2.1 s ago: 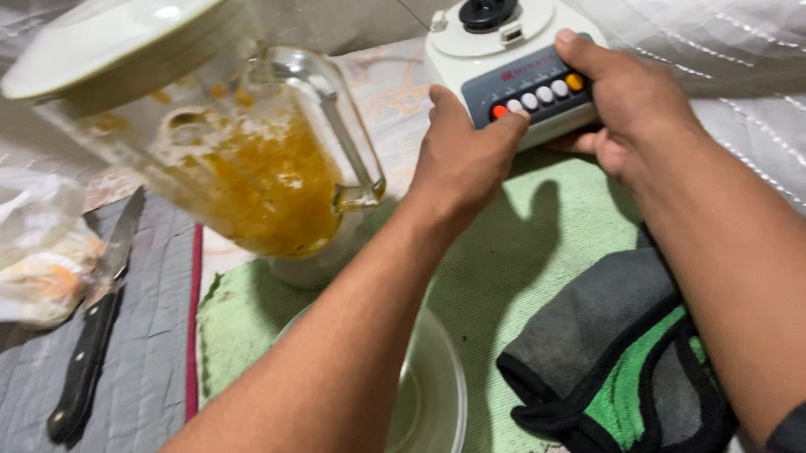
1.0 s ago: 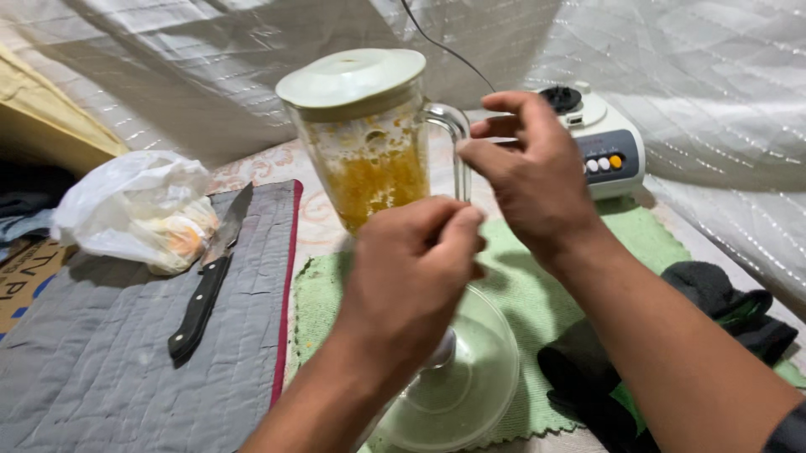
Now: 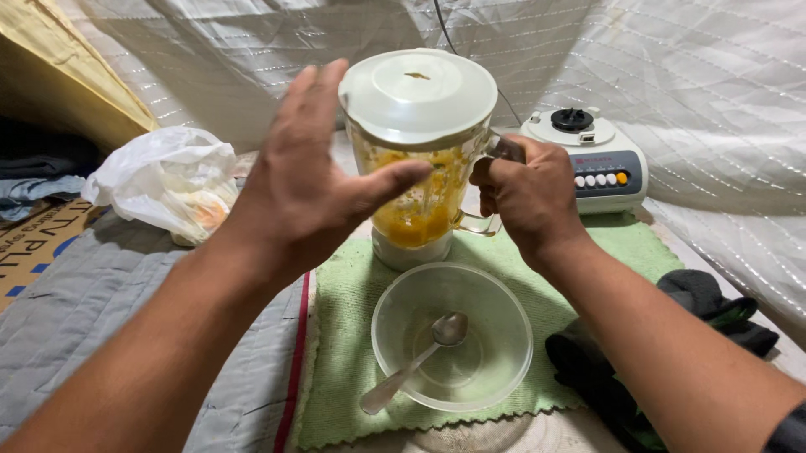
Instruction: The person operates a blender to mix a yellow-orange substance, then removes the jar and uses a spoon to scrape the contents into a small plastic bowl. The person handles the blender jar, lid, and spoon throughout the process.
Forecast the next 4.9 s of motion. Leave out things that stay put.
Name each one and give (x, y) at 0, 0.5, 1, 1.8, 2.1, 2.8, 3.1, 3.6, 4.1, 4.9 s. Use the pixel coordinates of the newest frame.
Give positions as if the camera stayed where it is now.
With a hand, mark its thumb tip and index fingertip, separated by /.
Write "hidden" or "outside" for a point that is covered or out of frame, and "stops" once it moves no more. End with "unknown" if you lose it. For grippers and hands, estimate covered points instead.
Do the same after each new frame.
glass blender jar: (416, 182) (429, 202) (425, 208) (415, 192) (411, 187) (407, 186) (400, 185) (399, 176) (411, 158) (426, 164)
white round blender lid: (418, 94) (448, 98) (459, 100) (437, 90) (424, 86) (425, 86) (404, 83) (425, 44) (297, 120) (284, 274)
left hand: (424, 177)/(328, 66) (493, 173)/(402, 51) (493, 160)/(426, 68) (468, 138)/(403, 60) (458, 131)/(394, 46) (461, 114)/(439, 49) (436, 109)/(415, 50) outside (292, 40)/(298, 76) (253, 215)/(271, 224)
right hand: (480, 168)/(480, 173) (493, 188)/(501, 195) (485, 192)/(493, 206) (472, 182)/(479, 192) (467, 173)/(473, 185) (456, 174)/(463, 179) (448, 173)/(451, 177) (454, 159)/(453, 161) (471, 164)/(470, 159) (498, 196)/(504, 204)

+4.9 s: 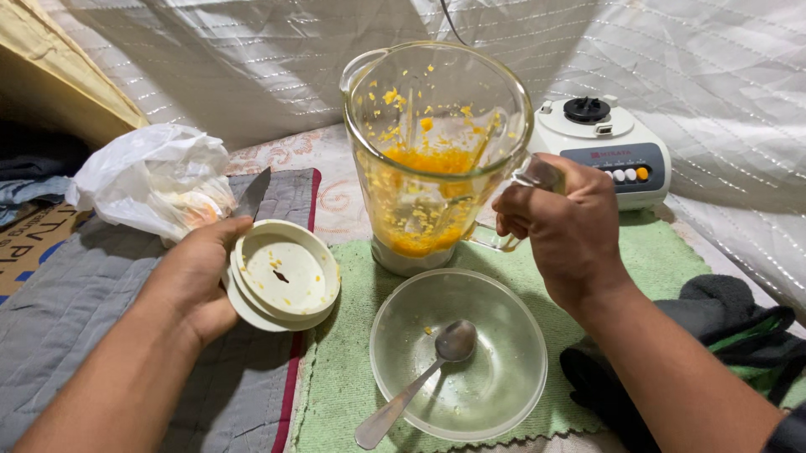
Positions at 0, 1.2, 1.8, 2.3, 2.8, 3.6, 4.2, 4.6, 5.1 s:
glass blender jar: (428, 161) (440, 162) (440, 161) (439, 159) (440, 157) (442, 156) (405, 153) (406, 107) (454, 119)
white round blender lid: (282, 274) (282, 266) (282, 258) (284, 265) (283, 230) (294, 248) stops
left hand: (249, 214)/(269, 223) (232, 233)/(247, 233) (223, 221)/(245, 214) (237, 225)/(253, 223) (233, 217)/(235, 204) (274, 152)/(297, 195) (347, 161)/(351, 181) (361, 144)/(369, 156) (411, 164)/(417, 130)
right hand: (506, 195)/(512, 204) (519, 217)/(508, 217) (516, 213)/(509, 213) (515, 207)/(507, 212) (514, 194)/(513, 208) (513, 194)/(507, 200) (476, 186)/(493, 206) (471, 145)/(510, 168) (502, 165)/(507, 170)

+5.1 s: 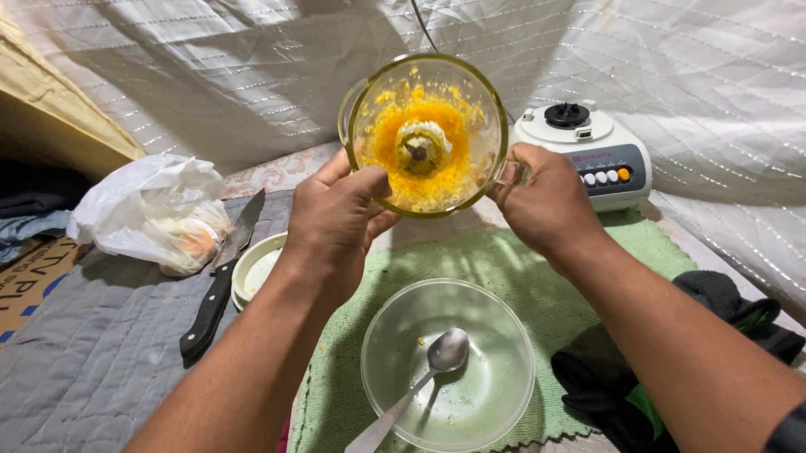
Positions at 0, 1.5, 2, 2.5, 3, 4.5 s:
glass blender jar: (426, 136) (464, 179) (461, 154) (462, 148) (468, 131) (465, 141)
metal spoon: (414, 389) (414, 389) (414, 389) (414, 389) (414, 389) (429, 359)
white plastic bag: (152, 213) (152, 213) (152, 213) (152, 213) (139, 197) (124, 253)
left hand: (386, 183)/(391, 149) (347, 218)/(353, 210) (185, 270)/(218, 293) (186, 264)/(193, 273) (215, 200)/(228, 181) (429, 384)/(396, 384)
right hand: (477, 175)/(483, 180) (471, 251)/(472, 252) (470, 236)/(489, 242) (472, 227)/(494, 237) (477, 208)/(497, 216) (473, 222)/(493, 229)

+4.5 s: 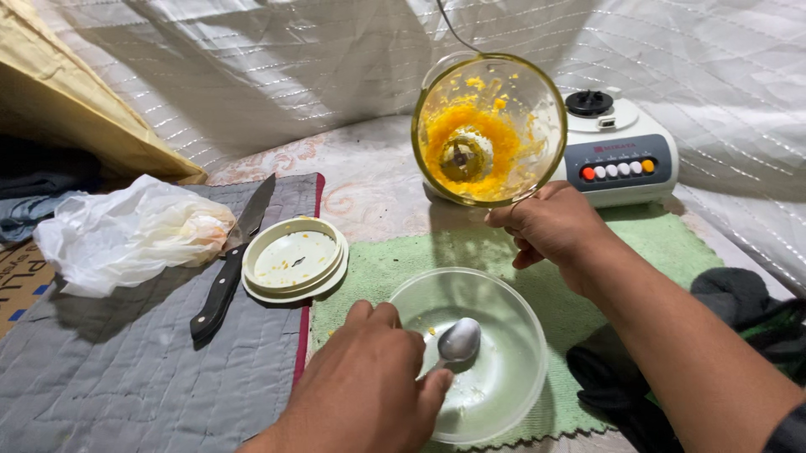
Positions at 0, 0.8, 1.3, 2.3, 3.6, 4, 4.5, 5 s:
glass blender jar: (485, 132) (473, 170) (498, 151) (489, 191) (470, 202) (462, 201) (470, 208) (468, 213)
metal spoon: (443, 359) (419, 286) (399, 285) (409, 342) (446, 259) (469, 256) (421, 295) (440, 293)
left hand: (441, 384)/(408, 382) (394, 319)/(387, 326) (389, 328)/(382, 350) (377, 429)/(387, 374) (420, 257)/(433, 270) (432, 254)/(461, 259) (399, 296)/(407, 293) (422, 297)/(426, 311)
right hand: (490, 217)/(511, 225) (486, 248)/(485, 249) (500, 238)/(511, 248) (508, 285)/(510, 284) (501, 292)/(493, 283) (499, 289)/(496, 284) (498, 295)/(495, 287) (496, 298)/(492, 289)

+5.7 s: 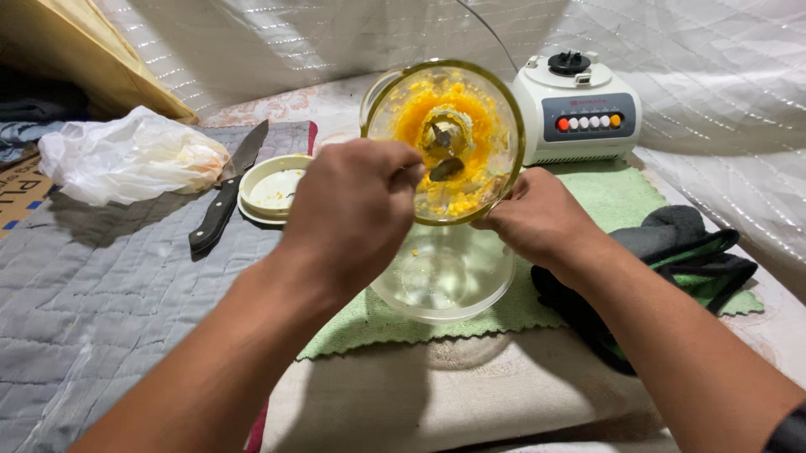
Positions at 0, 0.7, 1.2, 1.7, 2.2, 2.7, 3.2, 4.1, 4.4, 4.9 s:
glass blender jar: (445, 138) (445, 139) (449, 131) (452, 125) (466, 128) (467, 126) (461, 116) (465, 127) (466, 126) (473, 128)
metal spoon: (433, 174) (388, 213) (382, 255) (371, 272) (304, 218) (419, 157) (434, 162) (458, 170) (465, 155) (433, 188)
left hand: (409, 166)/(420, 191) (352, 233)/(360, 221) (338, 297)/(345, 272) (350, 300)/(355, 276) (240, 188)/(275, 209) (410, 154)/(424, 139) (458, 169)/(452, 197) (439, 177)/(453, 183) (435, 159)/(445, 186) (399, 210)/(415, 192)

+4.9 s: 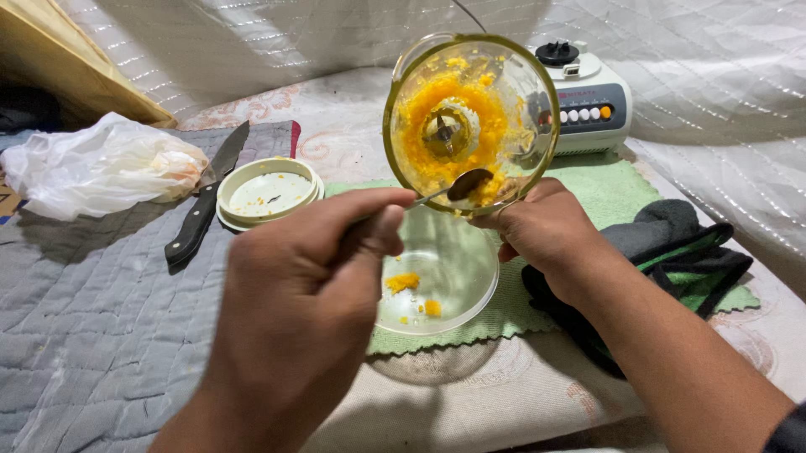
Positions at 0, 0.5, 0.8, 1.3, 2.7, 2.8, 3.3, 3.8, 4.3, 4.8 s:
glass blender jar: (467, 126) (461, 129) (471, 124) (458, 135) (456, 135) (455, 136) (454, 135) (455, 134) (453, 136) (451, 127)
metal spoon: (428, 198) (457, 172) (427, 197) (407, 181) (359, 196) (372, 193) (357, 200) (388, 230) (411, 162) hidden
left hand: (391, 222)/(409, 201) (438, 181)/(448, 172) (386, 229)/(408, 206) (369, 202)/(392, 181) (293, 218)/(325, 203) (324, 212)/(356, 196) (293, 189)/(329, 191) (315, 242)/(364, 226) (387, 162)/(407, 170) (430, 181)/(437, 181)
right hand: (470, 214)/(467, 212) (471, 217)/(470, 215) (475, 214)/(472, 210) (469, 220)/(469, 220) (475, 221)/(475, 219) (473, 221)/(471, 219) (469, 219)/(473, 220) (475, 221)/(482, 223) (473, 222)/(485, 211) (468, 227)/(480, 217)

